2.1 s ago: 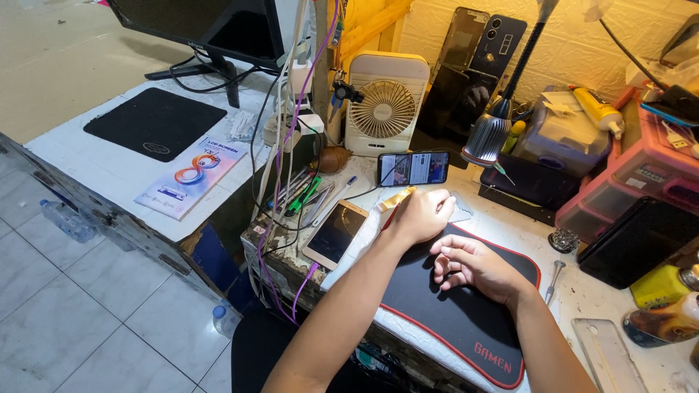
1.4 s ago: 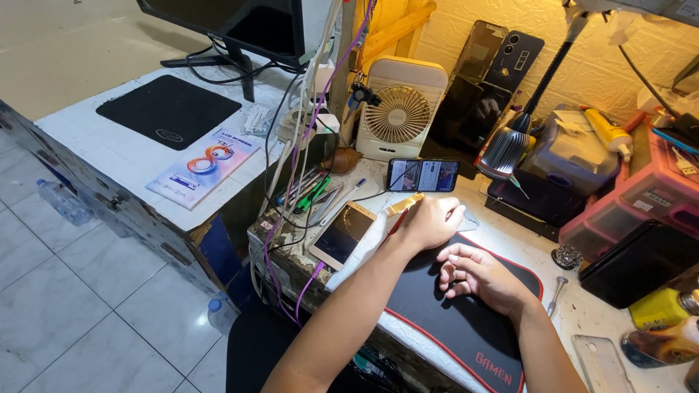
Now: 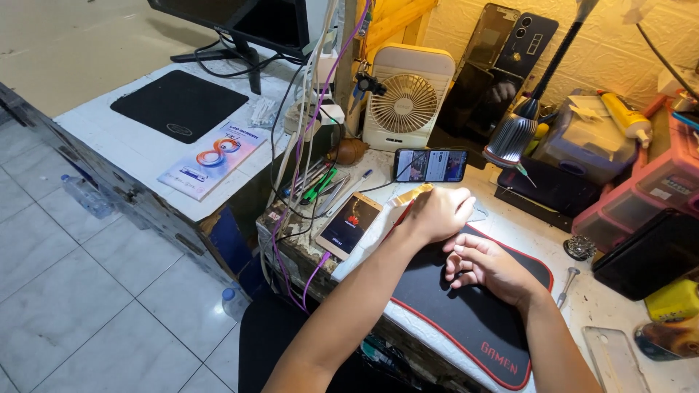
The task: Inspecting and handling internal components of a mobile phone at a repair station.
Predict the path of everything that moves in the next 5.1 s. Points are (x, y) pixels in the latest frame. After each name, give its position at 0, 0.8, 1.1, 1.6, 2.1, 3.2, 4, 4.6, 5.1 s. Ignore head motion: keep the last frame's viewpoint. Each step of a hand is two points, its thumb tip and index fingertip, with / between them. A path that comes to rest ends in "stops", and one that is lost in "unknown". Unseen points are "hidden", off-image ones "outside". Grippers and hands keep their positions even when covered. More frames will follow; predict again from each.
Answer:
left hand: (471, 200)/(457, 212) (311, 264)/(310, 251) (303, 258)/(304, 244) (307, 252)/(305, 237) (304, 249)/(308, 242) (305, 250)/(312, 245) stops

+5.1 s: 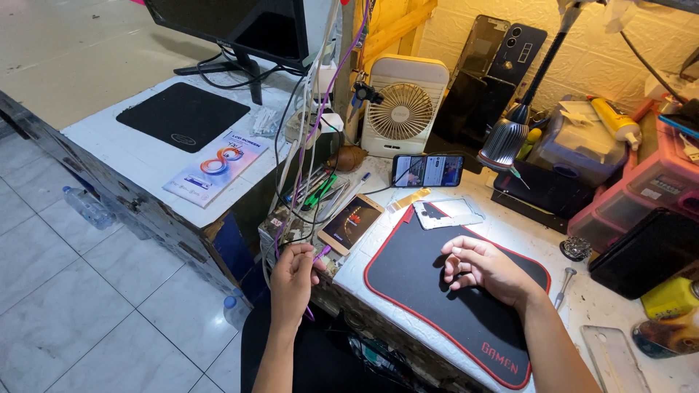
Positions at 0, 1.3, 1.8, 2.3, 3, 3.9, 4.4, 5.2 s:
gold smartphone with back cover removed: (351, 224) (351, 224) (351, 224) (358, 220) (359, 220) (345, 228) (410, 277) (421, 270)
left hand: (308, 257)/(315, 251) (315, 250)/(320, 249) (335, 248)/(321, 235) (363, 239)/(344, 215) (362, 216)/(347, 215) (350, 236)/(367, 237) (422, 276)/(439, 287) (425, 268)/(448, 273)
right hand: (454, 249)/(440, 253) (453, 251)/(441, 254) (453, 250)/(440, 255) (452, 253)/(439, 256) (453, 251)/(440, 255) (450, 254)/(439, 259) (448, 242)/(426, 240) (440, 243)/(434, 242)

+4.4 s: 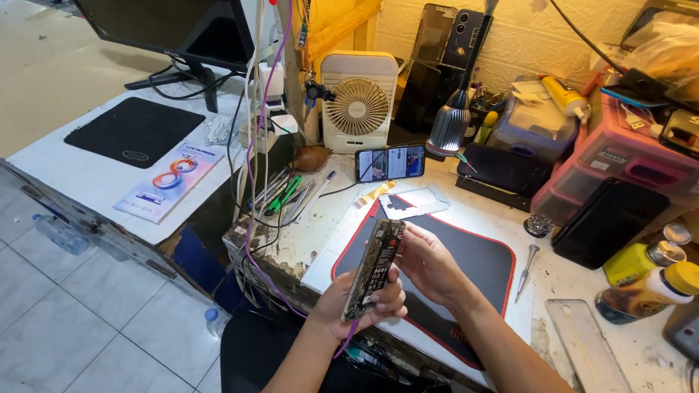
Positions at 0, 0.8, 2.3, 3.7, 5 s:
gold smartphone with back cover removed: (372, 270) (382, 262) (380, 265) (391, 259) (392, 260)
left hand: (378, 268)/(393, 277) (380, 259)/(406, 262) (379, 261)/(401, 263) (397, 260)/(410, 260) (399, 262)/(412, 261)
right hand: (402, 232)/(382, 231) (396, 233)/(391, 232) (402, 237)/(399, 226) (406, 226)/(396, 235) (409, 232)/(403, 240)

